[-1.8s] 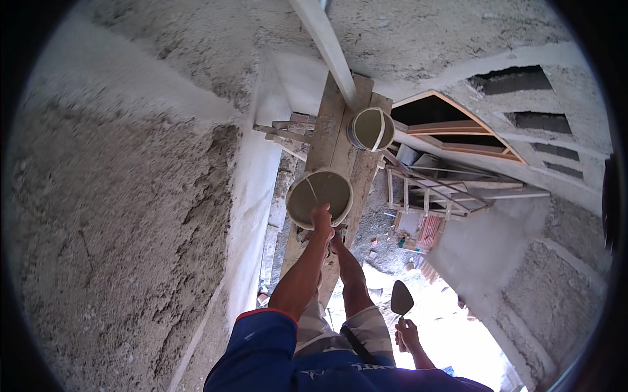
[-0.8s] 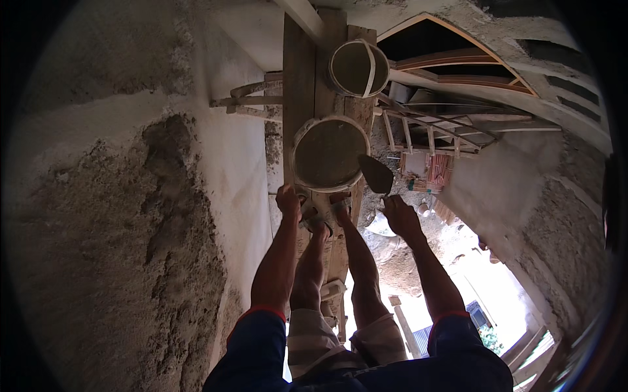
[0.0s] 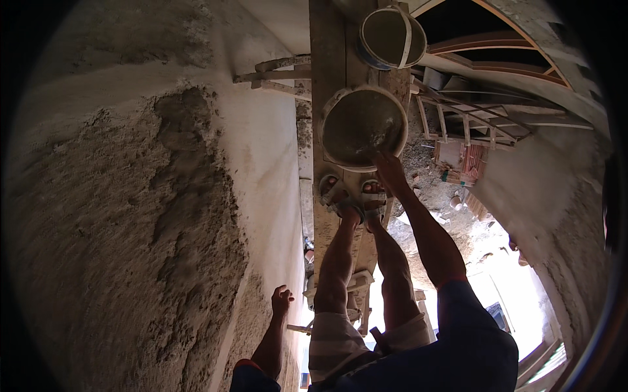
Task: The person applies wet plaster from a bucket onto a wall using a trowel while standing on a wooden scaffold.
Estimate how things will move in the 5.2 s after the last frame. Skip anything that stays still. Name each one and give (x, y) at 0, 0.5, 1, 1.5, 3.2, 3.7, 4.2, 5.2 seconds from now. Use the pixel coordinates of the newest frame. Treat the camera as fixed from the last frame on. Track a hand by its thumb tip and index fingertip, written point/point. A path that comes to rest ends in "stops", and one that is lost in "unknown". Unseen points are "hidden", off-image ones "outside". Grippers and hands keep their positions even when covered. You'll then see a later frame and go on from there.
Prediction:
metal trowel with wooden handle: (372, 144) (379, 150) (409, 157) (380, 146) (283, 134) (227, 114) (214, 164) (247, 192)
left hand: (288, 291)/(286, 286) (282, 295)/(279, 290) (367, 261)/(364, 253) (308, 281)/(305, 273) (116, 388)/outside unknown
right hand: (373, 160)/(373, 159) (384, 170)/(388, 156) (406, 183)/(408, 184) (378, 168)/(377, 170) (285, 177)/(289, 167) (223, 148)/(228, 141) (222, 196)/(221, 190) (249, 233)/(253, 219)

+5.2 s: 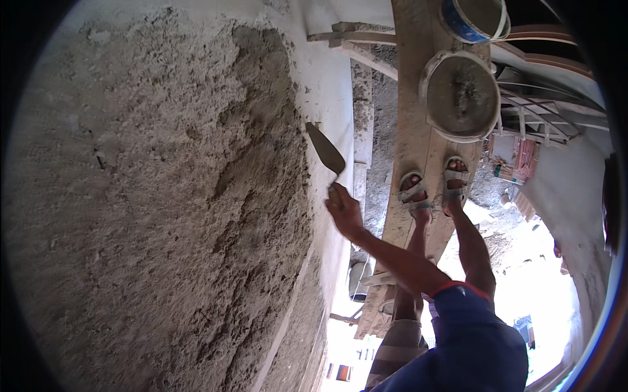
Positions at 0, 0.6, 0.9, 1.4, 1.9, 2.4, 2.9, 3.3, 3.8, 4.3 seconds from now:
metal trowel with wooden handle: (329, 155) (493, 119) (457, 105) (464, 118) (545, 103) (196, 127) (498, 118) (448, 98) (474, 117) (382, 95)
left hand: outside outside outside (129, 390)/outside outside outside/(99, 388) (139, 388)/(104, 391) (136, 380)/(102, 386) (133, 387)/(101, 388) (137, 389)/(100, 384)
right hand: (328, 203)/(333, 187) (494, 148)/(496, 147) (451, 132)/(450, 137) (458, 146)/(455, 151) (516, 156)/(510, 142) (207, 190)/(203, 158) (494, 152)/(496, 146) (449, 115)/(447, 117) (465, 146)/(462, 145) (349, 150)/(363, 125)

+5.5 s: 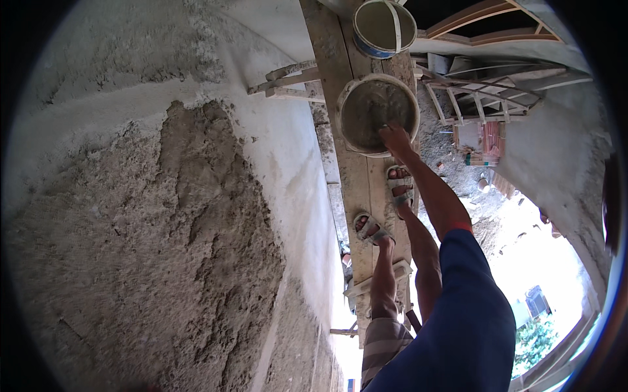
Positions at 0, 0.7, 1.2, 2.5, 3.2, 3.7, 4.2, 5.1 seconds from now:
metal trowel with wooden handle: (380, 116) (407, 118) (178, 237) (234, 205) (215, 144) (244, 119) (222, 152) (384, 92)
right hand: (383, 133)/(383, 129) (405, 180)/(401, 166) (209, 278)/(205, 264) (251, 238)/(246, 236) (222, 166)/(222, 156) (246, 150)/(248, 149) (230, 191)/(233, 180) (315, 132)/(316, 122)

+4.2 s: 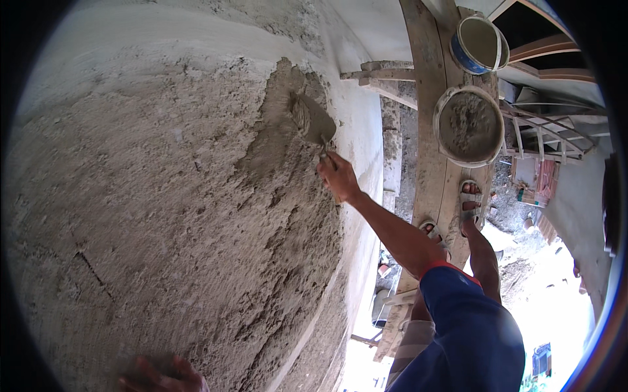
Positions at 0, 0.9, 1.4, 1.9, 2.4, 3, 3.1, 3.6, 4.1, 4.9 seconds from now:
metal trowel with wooden handle: (316, 124) (502, 101) (425, 179) (476, 143) (466, 143) (543, 139) (555, 138) (253, 192) (498, 127) (473, 141)
left hand: (178, 361)/(138, 358) (177, 353)/(138, 347) (177, 354)/(140, 355) (177, 353)/(136, 353) (177, 355)/(135, 354) (175, 353)/(135, 348) (176, 353)/(138, 344) (173, 347)/(137, 342) (174, 349)/(136, 350) (173, 349)/(137, 349)
right hand: (318, 165)/(320, 156) (441, 121)/(438, 113) (431, 220)/(432, 209) (481, 155)/(485, 151) (469, 169)/(468, 171) (511, 190)/(510, 174) (504, 178)/(506, 165) (289, 267)/(286, 242) (498, 157)/(500, 151) (472, 169)/(471, 164)

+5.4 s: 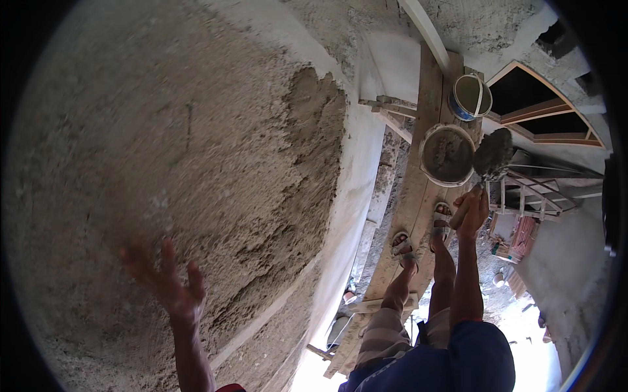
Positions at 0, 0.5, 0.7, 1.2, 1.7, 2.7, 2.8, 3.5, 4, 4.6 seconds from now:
metal trowel with wooden handle: (492, 159) (277, 187) (322, 205) (472, 167) (444, 160) (481, 183) (463, 188) (342, 201) (313, 207) (412, 189)
left hand: (189, 262)/(161, 238) (156, 309)/(122, 300) (155, 309)/(121, 302) (150, 313)/(114, 311) (148, 313)/(111, 310) (158, 310)/(120, 302) (158, 310)/(120, 302) (155, 307)/(127, 300) (151, 309)/(119, 302) (156, 307)/(121, 296)
right hand: (472, 192)/(471, 189) (285, 231)/(288, 215) (315, 253)/(321, 237) (472, 185)/(475, 182) (440, 175)/(442, 176) (452, 216)/(454, 210) (426, 215)/(424, 214) (332, 223)/(336, 218) (309, 241)/(314, 231) (400, 229)/(398, 220)

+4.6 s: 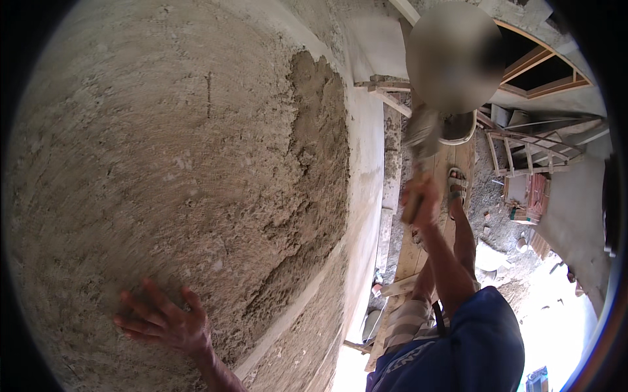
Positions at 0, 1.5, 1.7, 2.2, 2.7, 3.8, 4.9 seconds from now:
metal trowel with wooden handle: (422, 139) (459, 119) (455, 122) (454, 129) (463, 119) (339, 136) (448, 133)
left hand: (182, 289)/(141, 277) (172, 300)/(130, 298) (171, 297)/(131, 295) (172, 299)/(132, 294) (176, 296)/(137, 289) (181, 296)/(131, 294) (178, 300)/(128, 296)
right hand: (420, 180)/(416, 173) (461, 135)/(462, 132) (450, 139)/(451, 135) (453, 153)/(453, 149) (463, 145)/(459, 141) (342, 165)/(345, 159) (424, 159)/(424, 153)

